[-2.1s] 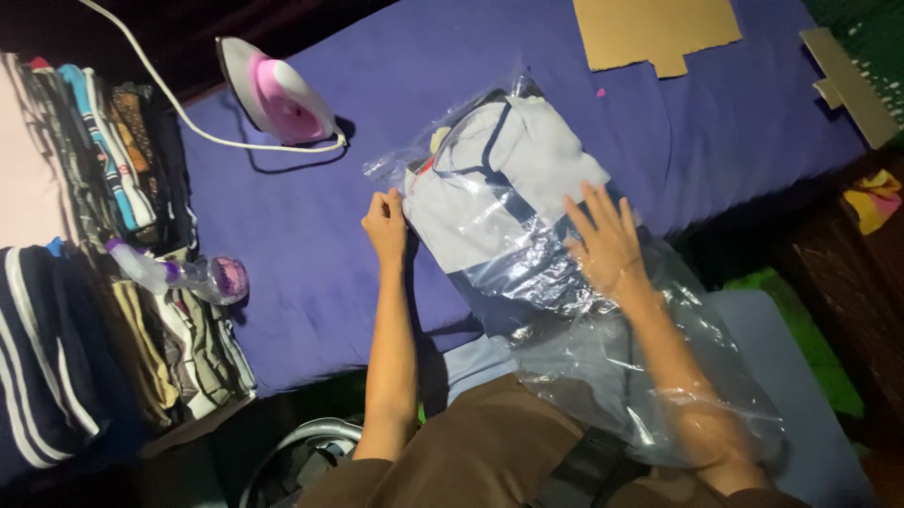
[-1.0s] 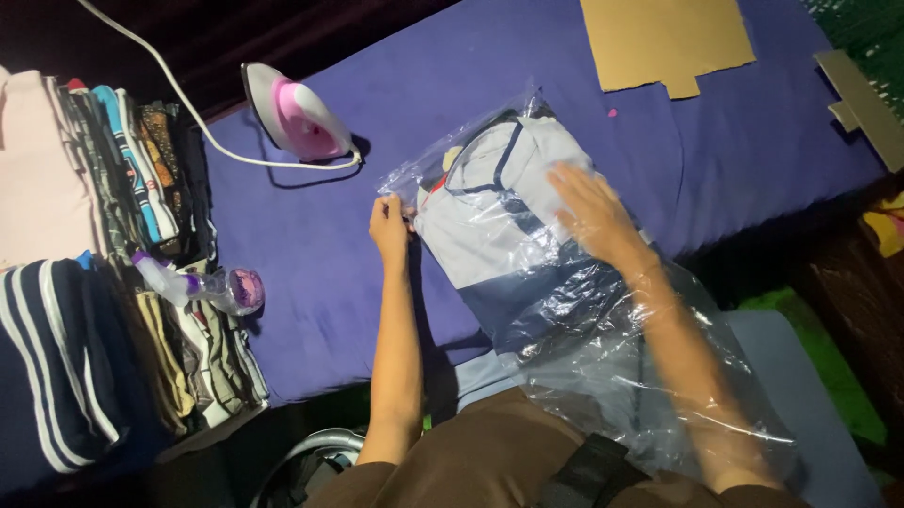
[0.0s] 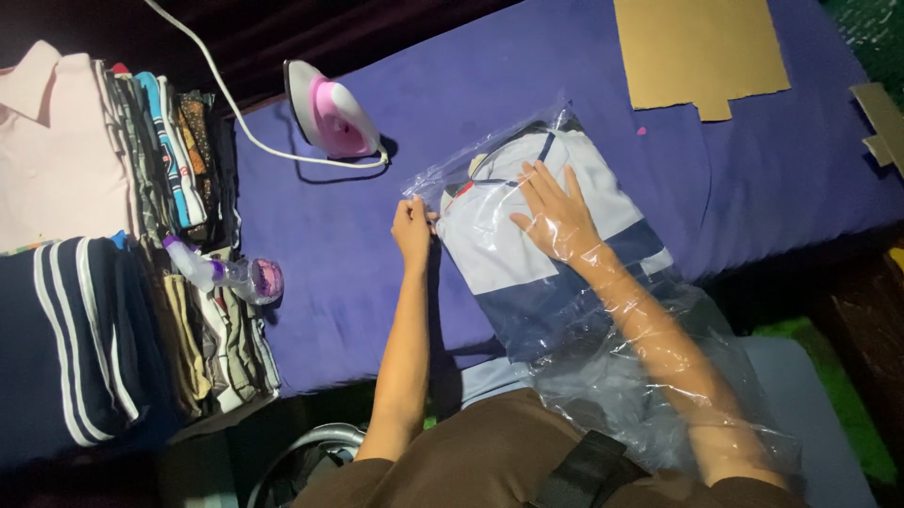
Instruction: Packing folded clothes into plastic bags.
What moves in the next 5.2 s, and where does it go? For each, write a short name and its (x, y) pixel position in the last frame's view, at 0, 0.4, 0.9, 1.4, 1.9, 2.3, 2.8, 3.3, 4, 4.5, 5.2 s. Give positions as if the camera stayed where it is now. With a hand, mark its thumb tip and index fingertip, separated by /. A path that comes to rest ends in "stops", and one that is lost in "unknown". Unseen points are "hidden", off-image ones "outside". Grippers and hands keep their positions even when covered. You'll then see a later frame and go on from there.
clear plastic bag: (586, 294) (587, 288) (574, 274) (568, 281) (562, 257) (562, 257) (547, 244) (540, 245) (543, 248) (551, 241) (556, 234)
stack of folded clothes with grey and navy shirt: (548, 236) (547, 234) (524, 209) (523, 210) (526, 179) (542, 190) (557, 173) stops
left hand: (417, 194)/(425, 208) (416, 197)/(425, 209) (411, 166)/(420, 174) (463, 237)/(425, 214) (466, 210)/(422, 188) (450, 227)/(408, 208) (487, 285)/(441, 259) (480, 298)/(445, 277) (475, 326)/(478, 318) (478, 332)/(482, 340) (498, 373)/(498, 373)
right hand: (514, 216)/(521, 177) (512, 224)/(504, 197) (488, 201)/(482, 165) (536, 280)/(535, 236) (517, 231)/(512, 195) (541, 273)/(546, 231) (571, 284)/(576, 253) (721, 459)/(711, 444) (645, 267)/(658, 261) (683, 303)/(681, 303) (687, 341)/(680, 341)

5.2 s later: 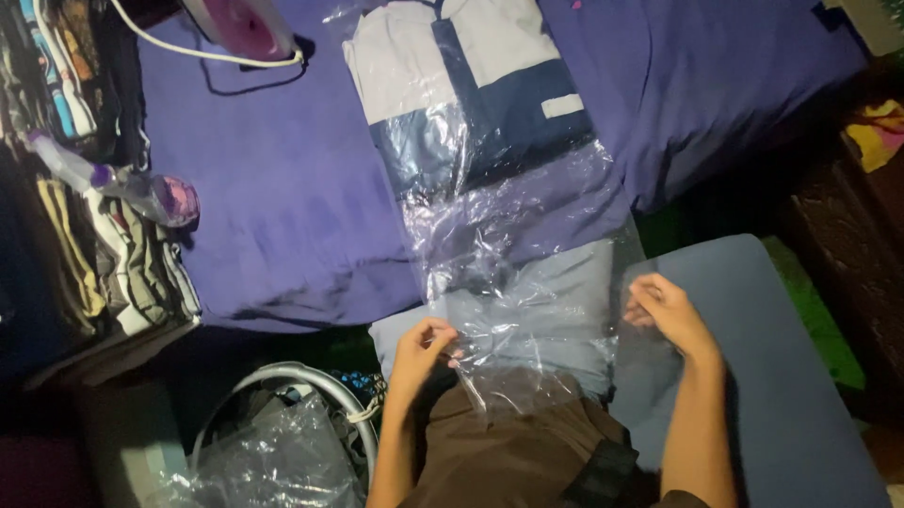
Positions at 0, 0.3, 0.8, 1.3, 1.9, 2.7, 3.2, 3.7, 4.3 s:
clear plastic bag: (501, 186) (502, 188) (496, 186) (490, 190) (484, 183) (493, 173) (501, 175) (480, 122) (486, 108)
stack of folded clothes with grey and navy shirt: (469, 92) (469, 92) (469, 92) (469, 92) (437, 69) (431, 77) (384, 10) (428, 19) (449, 18)
left hand: (449, 331)/(450, 331) (445, 331)/(444, 331) (467, 373)/(449, 357) (410, 309)/(391, 311) (426, 234)/(405, 232) (434, 239)/(432, 230) (373, 185)/(368, 161) (332, 79)/(326, 46) (349, 107)/(349, 81)
right hand: (639, 286)/(633, 287) (664, 302)/(658, 307) (664, 313)/(658, 314) (664, 299)/(656, 283) (573, 186)/(589, 167) (608, 186)/(605, 183) (665, 88)/(659, 92) outside outside

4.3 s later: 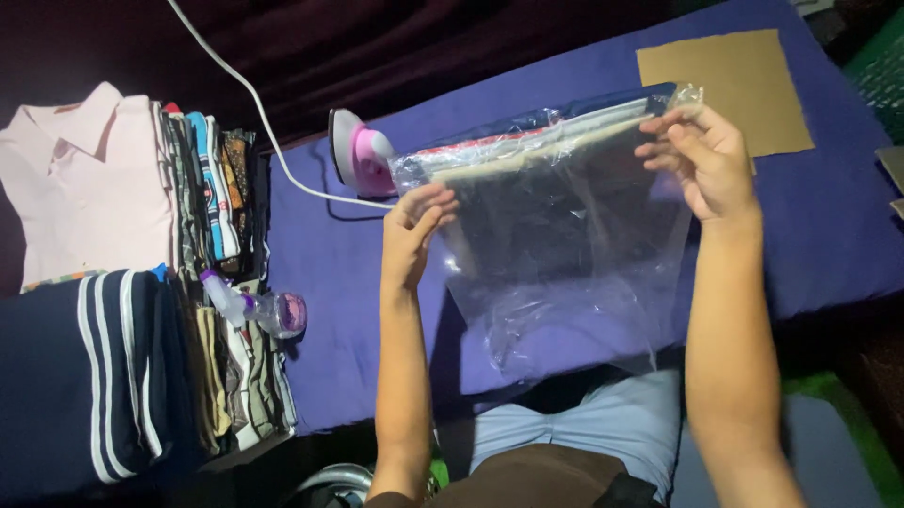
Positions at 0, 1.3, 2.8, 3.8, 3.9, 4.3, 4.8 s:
clear plastic bag: (558, 219) (518, 183) (518, 174) (509, 172) (509, 173) (511, 174) (512, 212)
stack of folded clothes with grey and navy shirt: (554, 190) (520, 178) (518, 169) (509, 167) (509, 168) (511, 169) (513, 202)
left hand: (439, 212)/(439, 188) (454, 253)/(448, 260) (424, 251)/(431, 255) (435, 251)/(430, 259) (435, 252)/(428, 259) (438, 252)/(424, 254) (439, 290)/(438, 297)
right hand: (672, 129)/(667, 123) (625, 207)/(617, 210) (631, 198)/(622, 201) (624, 206)/(623, 209) (623, 206)/(623, 209) (624, 212)/(622, 213) (627, 258)/(626, 257)

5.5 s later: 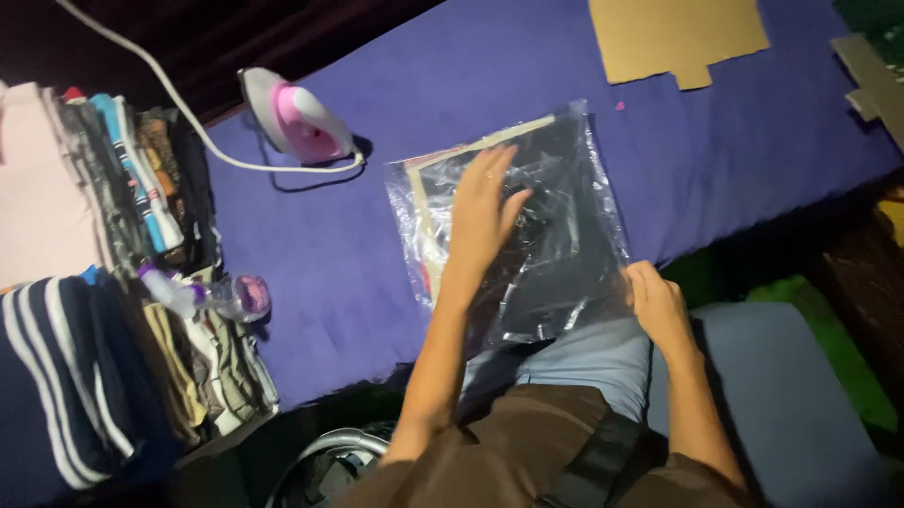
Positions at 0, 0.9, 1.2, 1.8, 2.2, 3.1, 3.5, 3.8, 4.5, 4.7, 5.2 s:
clear plastic bag: (516, 229) (508, 236) (509, 232) (502, 243) (500, 246) (491, 241) (488, 244) (495, 239) (505, 234) (500, 234) (496, 232)
stack of folded clothes with grey and navy shirt: (516, 226) (508, 236) (509, 232) (502, 243) (497, 246) (491, 241) (488, 244) (495, 239) (505, 234) (500, 234) (496, 232)
left hand: (522, 195)/(502, 153) (476, 172)/(478, 155) (417, 173)/(412, 155) (371, 190)/(388, 167) (388, 181)/(377, 164) (388, 182)/(385, 165) (399, 182)/(382, 165) (379, 187)/(378, 173) (429, 219)/(394, 219) (425, 223)/(401, 229) (413, 225)/(406, 219)
right hand: (635, 271)/(628, 269) (515, 144)/(523, 121) (516, 146)/(528, 120) (526, 146)/(539, 120) (532, 147)/(552, 120) (551, 146)/(555, 121) (553, 147)/(555, 121) (561, 143)/(567, 118) (576, 194)/(586, 183) (573, 197)/(575, 193) (573, 195)/(573, 193)

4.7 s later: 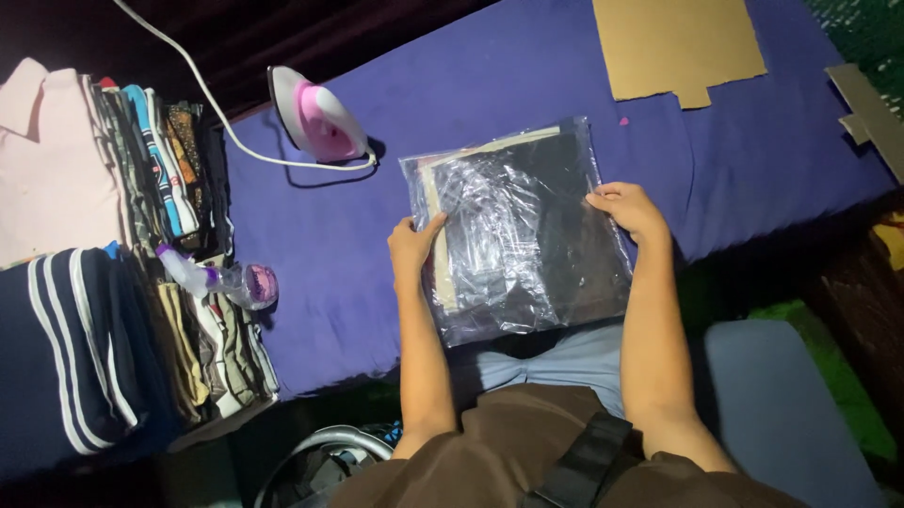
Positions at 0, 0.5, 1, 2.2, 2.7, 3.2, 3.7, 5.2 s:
clear plastic bag: (517, 230) (513, 228) (515, 223) (519, 206) (515, 203) (516, 252) (517, 244) (509, 243)
stack of folded clothes with grey and navy shirt: (517, 230) (513, 228) (515, 220) (520, 209) (515, 205) (516, 255) (517, 246) (509, 246)
left hand: (445, 214)/(419, 222) (433, 216)/(425, 212) (426, 211)/(420, 212) (415, 222)/(416, 222) (424, 229)/(425, 244) (409, 273)/(412, 277) (506, 191)/(490, 164) (382, 182)/(388, 172)
right hand: (589, 196)/(591, 192) (590, 194)/(589, 192) (598, 190)/(599, 184) (607, 177)/(611, 183) (602, 180)/(606, 194) (606, 237)/(609, 243) (507, 178)/(524, 147) (584, 138)/(586, 131)

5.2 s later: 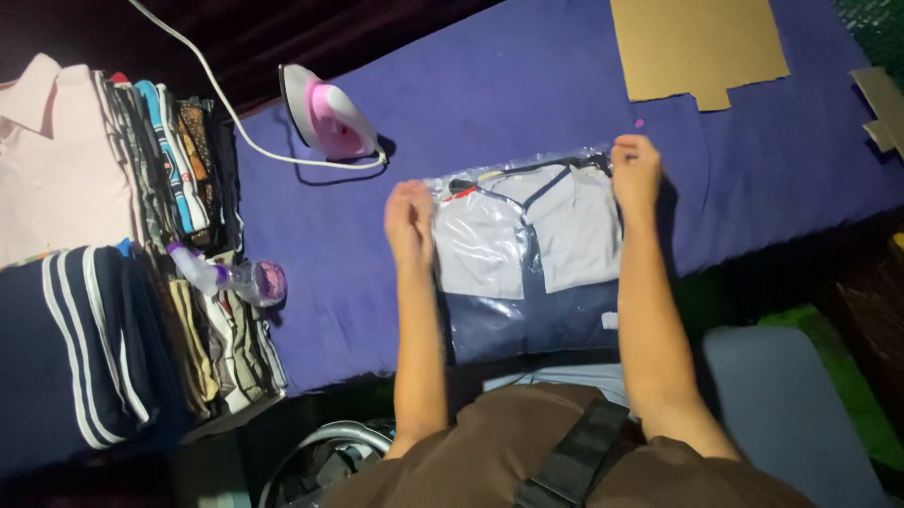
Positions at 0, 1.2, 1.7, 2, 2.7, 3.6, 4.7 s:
clear plastic bag: (530, 258) (527, 250) (519, 262) (513, 258) (516, 257) (514, 252) (499, 237)
stack of folded clothes with grey and navy shirt: (530, 261) (527, 253) (519, 266) (513, 263) (517, 260) (514, 254) (499, 242)
left hand: (401, 195)/(407, 184) (423, 171)/(425, 178) (416, 177)/(421, 189) (412, 180)/(420, 194) (413, 179)/(420, 193) (431, 231)/(413, 244) (408, 223)/(396, 224)
right hand: (610, 150)/(613, 142) (607, 137)/(610, 142) (603, 150)/(608, 155) (598, 152)/(602, 157) (599, 149)/(603, 152) (586, 203)/(616, 199) (583, 215)/(593, 214)

